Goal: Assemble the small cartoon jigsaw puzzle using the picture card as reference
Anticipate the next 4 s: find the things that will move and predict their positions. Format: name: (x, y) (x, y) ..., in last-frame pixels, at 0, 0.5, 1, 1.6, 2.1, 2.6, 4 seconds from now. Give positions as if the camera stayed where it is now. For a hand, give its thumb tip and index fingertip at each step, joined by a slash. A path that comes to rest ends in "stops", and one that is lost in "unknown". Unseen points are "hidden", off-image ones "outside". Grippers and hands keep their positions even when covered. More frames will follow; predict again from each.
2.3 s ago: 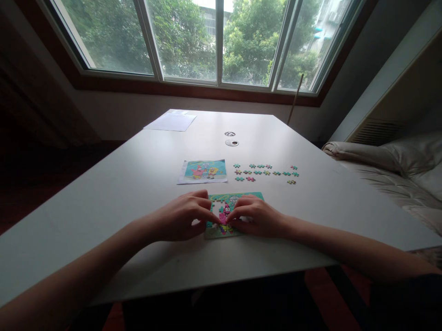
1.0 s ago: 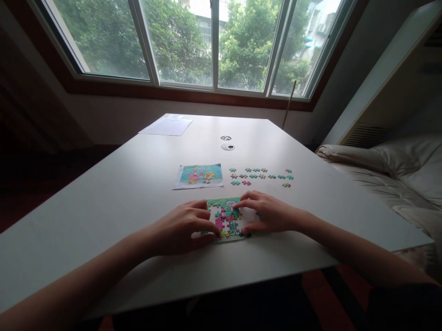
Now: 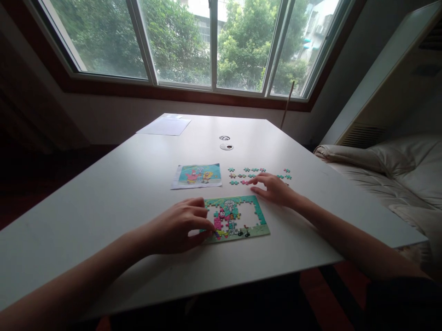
pink jigsaw piece: (245, 182) (245, 186) (229, 198) (223, 202) (224, 206) (231, 198) (220, 224)
left hand: (209, 232)/(216, 235) (209, 233)/(215, 236) (221, 210)/(222, 211) (223, 203)/(222, 206) (223, 205)/(222, 208) (208, 205)/(208, 209) (208, 231)/(220, 233)
right hand: (252, 188)/(248, 185) (249, 186)/(249, 186) (233, 205)/(229, 198) (230, 209)/(228, 198) (229, 213)/(229, 203) (235, 207)/(235, 198) (225, 229)/(225, 225)

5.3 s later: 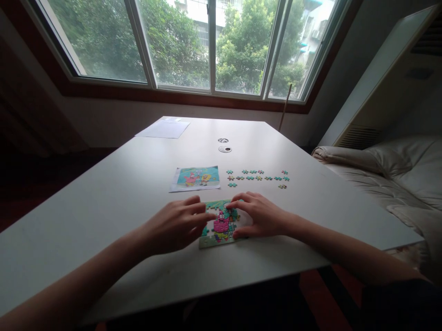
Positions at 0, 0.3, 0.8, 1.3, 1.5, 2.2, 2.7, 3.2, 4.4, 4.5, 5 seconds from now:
teal jigsaw piece with pink patch: (260, 172) (260, 172) (261, 171) (262, 171) (261, 169) (224, 194) (221, 197) (221, 203) (219, 191) (220, 192) (218, 196)
left hand: (204, 221)/(217, 220) (201, 228)/(206, 206) (201, 231)/(205, 206) (200, 228)/(206, 205) (201, 216)/(206, 204) (218, 198)/(218, 201) (222, 201)/(220, 205) (223, 206)/(220, 209) (221, 198)/(218, 203) (217, 198)/(216, 199) (215, 202)/(216, 193)
right hand: (234, 238)/(227, 208) (235, 236)/(228, 207) (246, 190)/(242, 184) (261, 172)/(261, 171) (261, 171)/(262, 170) (227, 195)/(225, 189) (224, 195)/(224, 191) (223, 197)/(223, 192) (224, 197)/(226, 196) (225, 196)/(227, 196) (225, 200)/(227, 198)

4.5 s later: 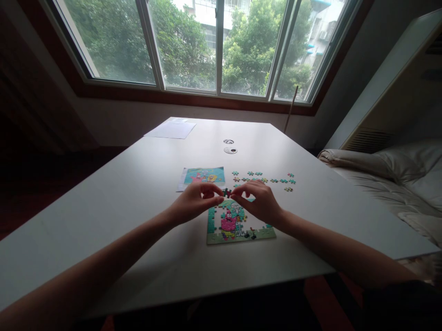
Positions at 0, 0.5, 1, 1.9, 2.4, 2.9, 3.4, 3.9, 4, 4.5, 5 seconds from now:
teal jigsaw piece with pink patch: (227, 193) (226, 197) (217, 212) (218, 217) stops
left hand: (225, 199)/(223, 200) (222, 203)/(223, 194) (218, 217)/(216, 211) (215, 219)/(213, 216) (216, 219)/(208, 213) (215, 218)/(208, 214) (215, 218)/(206, 215) (214, 218)/(204, 215) (214, 218)/(204, 215) (215, 219)/(203, 216) (212, 214)/(202, 213)
right hand: (231, 197)/(234, 197) (232, 201)/(233, 200) (237, 206)/(236, 206) (229, 223)/(222, 222) (228, 224)/(223, 222) (229, 223)/(223, 222) (231, 222)/(227, 221) (264, 218)/(258, 202) (269, 220)/(262, 202) (285, 192)/(284, 186) (297, 189)/(295, 187)

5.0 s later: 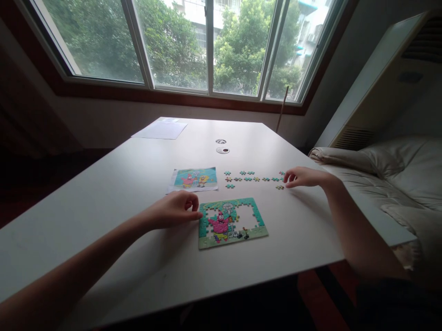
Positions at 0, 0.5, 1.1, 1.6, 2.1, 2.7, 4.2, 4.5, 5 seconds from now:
teal jigsaw piece with pink tip: (282, 173) (282, 173) (282, 173) (236, 183) (220, 205) (216, 203) (217, 201) (217, 202) (216, 205)
yellow and green jigsaw piece: (280, 187) (266, 184) stops
left hand: (202, 215)/(193, 215) (202, 215)/(192, 215) (201, 211)/(192, 212) (209, 211)/(203, 214) (218, 207)/(216, 211) (215, 204)/(215, 208) (217, 205)/(215, 209) (217, 203)/(215, 206) (216, 203)/(213, 206)
right hand: (287, 187)/(286, 185) (270, 182)/(270, 181) (283, 175)/(284, 173) (240, 185)/(239, 182) (225, 207)/(224, 198) (224, 205)/(224, 202) (222, 208)/(222, 199) stops

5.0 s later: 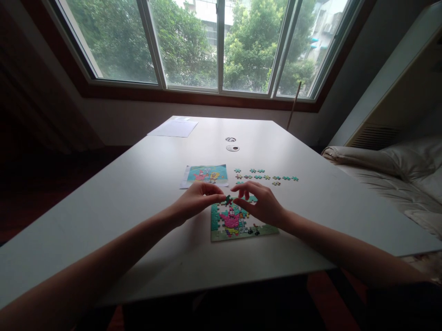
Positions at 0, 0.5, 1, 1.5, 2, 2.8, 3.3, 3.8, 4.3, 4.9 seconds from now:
teal jigsaw piece with pink tip: (229, 200) (229, 196) (230, 199) (226, 207) stops
left hand: (228, 198)/(225, 201) (228, 196)/(224, 200) (227, 205)/(227, 197) (225, 211)/(223, 206) (221, 210)/(223, 209) (213, 204)/(219, 204) (209, 202)/(214, 203) (209, 201)/(214, 203) (209, 202)/(213, 204) (214, 219)/(214, 202)
right hand: (234, 202)/(233, 194) (235, 200)/(237, 199) (236, 201)/(237, 201) (237, 209)/(234, 207) (236, 212)/(231, 209) (241, 211)/(235, 206) (288, 172)/(284, 172) (300, 178)/(297, 177) stops

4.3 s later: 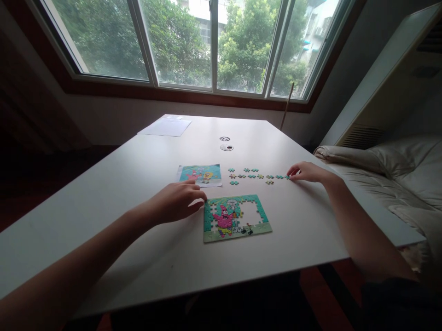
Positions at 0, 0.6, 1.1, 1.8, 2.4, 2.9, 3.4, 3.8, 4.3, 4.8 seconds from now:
plain teal jigsaw piece: (279, 177) (279, 177) (280, 176) (251, 177) (225, 206) (221, 196) (222, 199) (213, 224) stops
left hand: (201, 203)/(206, 205) (206, 220)/(206, 203) (206, 220)/(207, 203) (213, 202)/(210, 206) (225, 209)/(222, 213) (220, 201)/(217, 205) (210, 199)/(207, 196) (204, 219)/(205, 197) (205, 223)/(205, 204) (204, 224)/(205, 203)
right hand: (292, 179)/(288, 178) (291, 178)/(287, 177) (284, 176)/(281, 175) (256, 181)/(257, 179) (228, 202)/(224, 196) (226, 206)/(224, 194) (226, 206)/(226, 196) (217, 232)/(217, 223) (218, 236)/(213, 232) (220, 239)/(215, 233)

